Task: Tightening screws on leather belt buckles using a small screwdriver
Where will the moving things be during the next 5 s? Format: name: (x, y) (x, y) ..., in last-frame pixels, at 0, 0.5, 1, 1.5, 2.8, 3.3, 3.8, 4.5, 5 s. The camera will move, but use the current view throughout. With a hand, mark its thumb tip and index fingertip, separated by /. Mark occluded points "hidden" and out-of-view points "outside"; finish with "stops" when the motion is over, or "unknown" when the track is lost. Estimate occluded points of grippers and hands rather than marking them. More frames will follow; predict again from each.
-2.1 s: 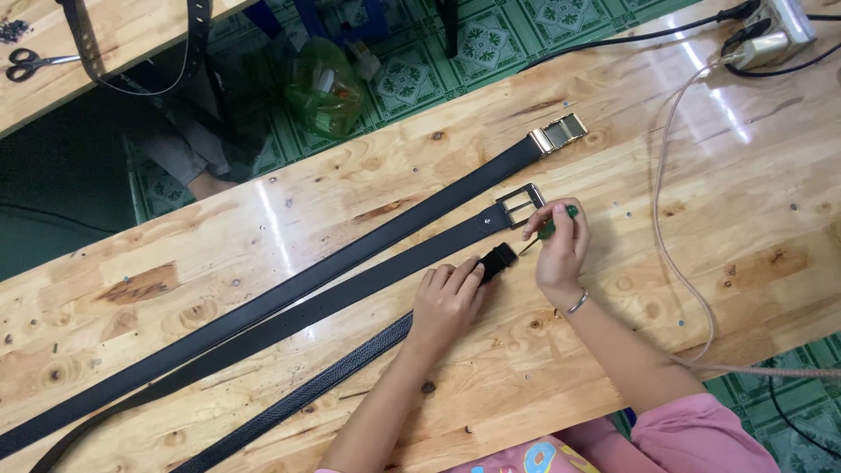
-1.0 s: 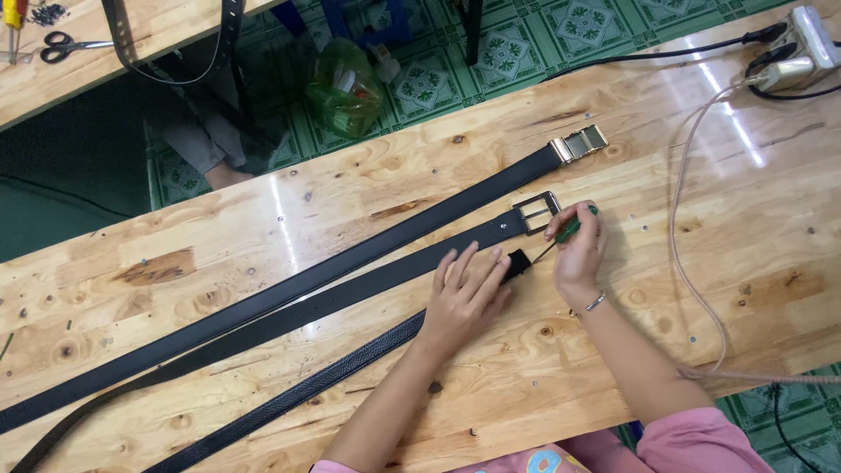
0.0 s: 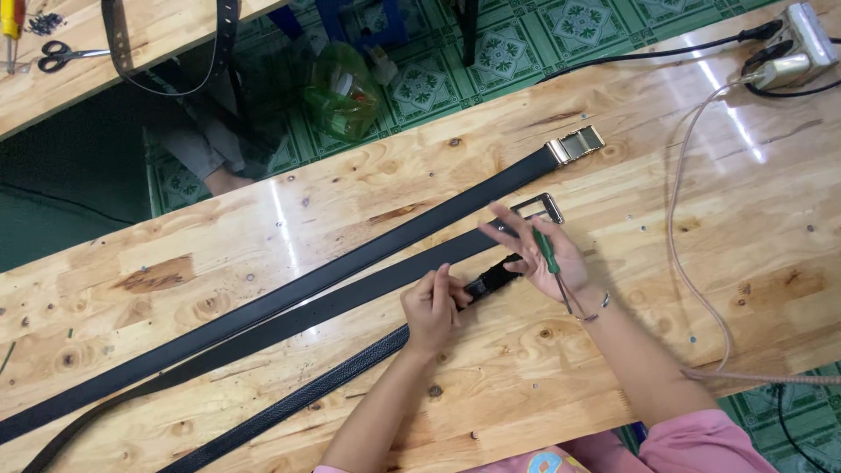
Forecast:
green-handled screwdriver: (552, 265) (539, 274) (540, 276) (545, 272) (554, 261) (548, 244) (511, 229) (519, 242) (529, 239)
textured black belt with black buckle: (344, 371) (336, 376) (331, 380) (331, 377) (340, 376) (343, 375) (319, 389) (317, 389) (326, 385)
left hand: (444, 269)/(463, 285) (460, 280)/(456, 309) (477, 282)/(463, 314) (475, 287)/(462, 320) (498, 287)/(499, 274) (485, 283)/(478, 268) (465, 276)/(428, 254) (473, 276)/(440, 253) (497, 288)/(476, 251)
right hand: (533, 217)/(532, 256) (525, 226)/(542, 262) (519, 234)/(541, 264) (528, 227)/(548, 262) (539, 209)/(557, 245) (563, 198)/(552, 233) (528, 224)/(517, 220) (534, 234)/(523, 229) (537, 224)/(530, 230)

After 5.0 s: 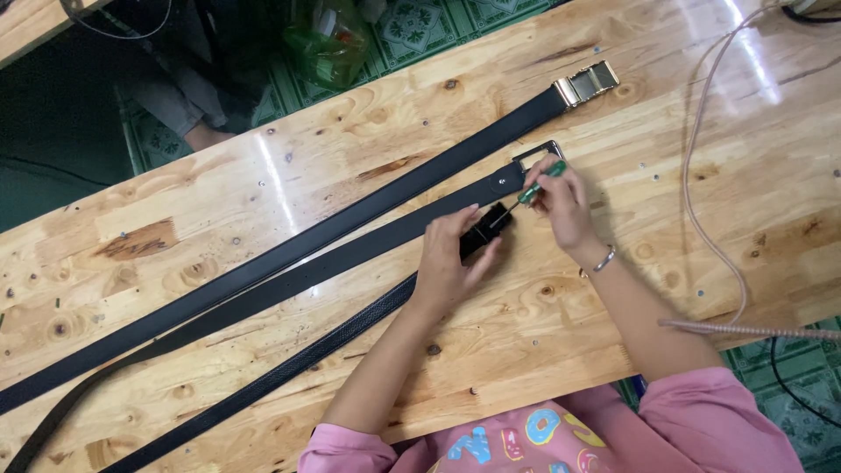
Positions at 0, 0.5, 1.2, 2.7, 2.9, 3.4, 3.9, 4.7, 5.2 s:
green-handled screwdriver: (532, 191) (526, 193) (528, 188) (526, 189) (525, 188) (524, 188) (527, 193) (497, 270) (475, 285)
textured black belt with black buckle: (321, 349) (293, 376) (293, 376) (316, 350) (316, 348) (310, 350) (312, 351) (319, 346) (321, 344)
left hand: (498, 245)/(474, 206) outside outside (511, 264)/(489, 249) (499, 250)/(482, 219) (485, 237)/(468, 212) (492, 243)/(481, 210) (480, 252)/(487, 228) (488, 258)/(485, 236)
right hand: (541, 174)/(534, 181) (531, 175)/(527, 184) (533, 173)/(530, 179) (530, 173)/(520, 178) (530, 171)/(519, 177) (537, 174)/(541, 151) (527, 186)/(535, 160) (460, 263)/(456, 242) (442, 274)/(440, 253)

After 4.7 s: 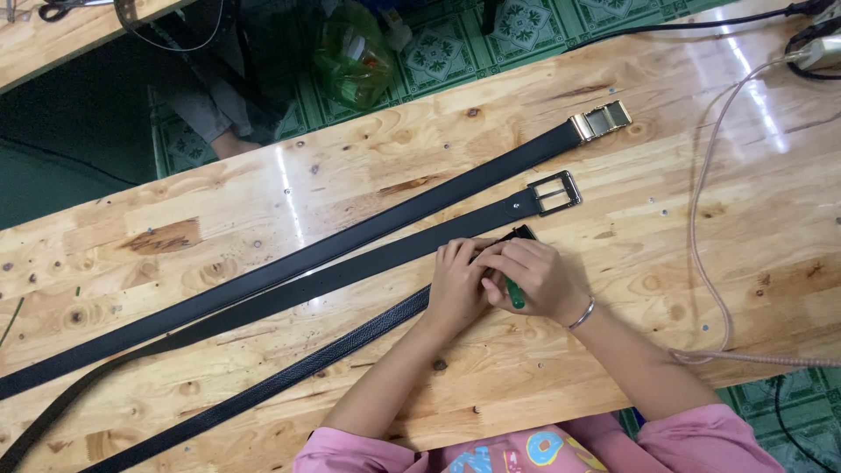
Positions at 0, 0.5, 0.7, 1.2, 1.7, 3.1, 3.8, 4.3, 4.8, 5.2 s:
green-handled screwdriver: (513, 289) (491, 302) (493, 301) (562, 254) (557, 244) (563, 234) (571, 227) stops
textured black belt with black buckle: (331, 352) (333, 350) (334, 350) (334, 349) (333, 348) (342, 345) (356, 336) stops
left hand: (495, 272)/(503, 248) (502, 278)/(500, 257) (505, 274)/(501, 249) (510, 266)/(503, 252) stops
right hand: (478, 279)/(474, 259) (460, 289)/(459, 268) (459, 286)/(457, 269) (576, 222)/(548, 238) (562, 211)/(542, 228) (569, 202)/(550, 220) (580, 197)/(559, 213) (581, 195)/(562, 210) (577, 197)/(555, 213) (576, 198)/(556, 214)

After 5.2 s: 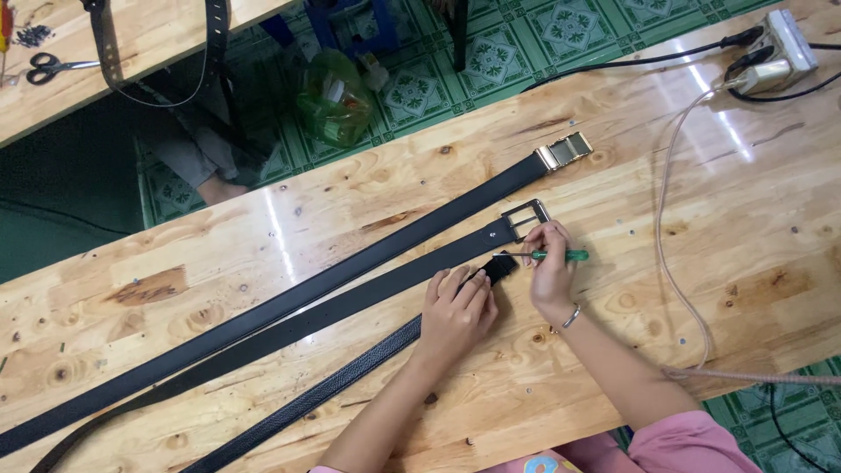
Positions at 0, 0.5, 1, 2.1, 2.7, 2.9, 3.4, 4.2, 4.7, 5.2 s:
green-handled screwdriver: (541, 255) (542, 255) (558, 245) (505, 313) (512, 308) (513, 308) (531, 287) (530, 264) (528, 259) (526, 257)
textured black belt with black buckle: (344, 376) (333, 386) (327, 394) (322, 403) (330, 395) stops
left hand: (491, 291)/(491, 278) (488, 295)/(494, 275) (487, 293)/(490, 278) (471, 291)/(431, 271) (477, 293)/(449, 268) (478, 294)/(453, 269) (487, 301)/(471, 272) (487, 296)/(489, 278) (486, 295)/(485, 275) (485, 297)/(462, 262)
right hand: (546, 226)/(530, 242) (545, 227)/(529, 243) (563, 217)/(549, 225) (499, 312)/(491, 301) (506, 303)/(496, 289) (506, 306)/(497, 291) (519, 289)/(492, 280) (526, 238)/(520, 248) (553, 221)/(547, 239) (554, 219)/(550, 237)

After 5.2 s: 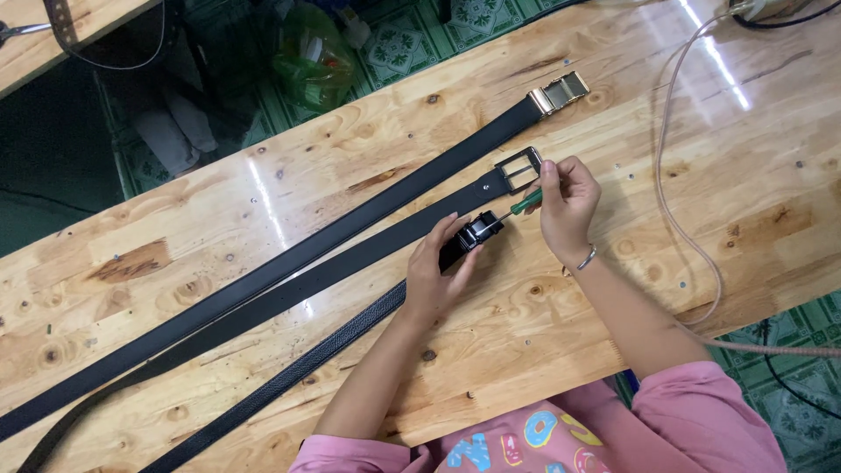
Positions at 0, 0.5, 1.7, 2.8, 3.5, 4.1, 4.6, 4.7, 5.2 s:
green-handled screwdriver: (522, 205) (522, 205) (521, 201) (525, 201) (522, 207) (519, 210) (521, 209) (519, 212) (505, 243)
left hand: (480, 248)/(454, 211) (481, 246)/(457, 212) (480, 247)/(459, 217) (481, 247)/(460, 217) (488, 249)/(470, 219) (485, 247)/(474, 218) (483, 246)/(474, 222) stops
right hand: (550, 162)/(546, 182) (552, 161)/(548, 184) (543, 161)/(540, 184) (550, 156)/(544, 180) (543, 166)/(540, 188) (518, 192)/(528, 193) (505, 204)/(522, 199) (503, 207)/(521, 201) (485, 242)/(493, 236)

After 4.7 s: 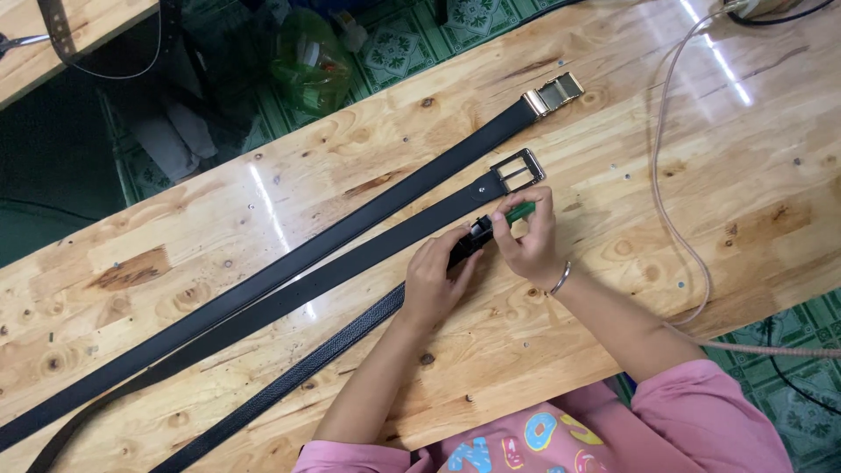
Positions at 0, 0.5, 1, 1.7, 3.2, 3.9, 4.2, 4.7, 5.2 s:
green-handled screwdriver: (514, 214) (500, 246) (484, 291) (519, 265) (517, 260) (516, 258) (518, 256) (539, 230) (534, 223)
textured black belt with black buckle: (326, 352) (325, 351) (329, 349) (338, 344) (335, 344) (334, 344) (335, 344) (340, 340) (339, 336)
left hand: (478, 249)/(468, 225) (479, 254)/(471, 227) (480, 260)/(478, 230) (487, 253)/(480, 241) (481, 252)/(476, 243) (479, 249)/(477, 241) (482, 249)/(478, 223) (482, 255)/(477, 241) (479, 254)/(477, 239)
right hand: (498, 210)/(515, 204) (479, 245)/(487, 239) (459, 284)/(457, 270) (498, 250)/(481, 246) (497, 244)/(482, 243) (495, 242)/(480, 241) (496, 240)/(481, 239) (526, 204)/(506, 210) (531, 194)/(509, 204)

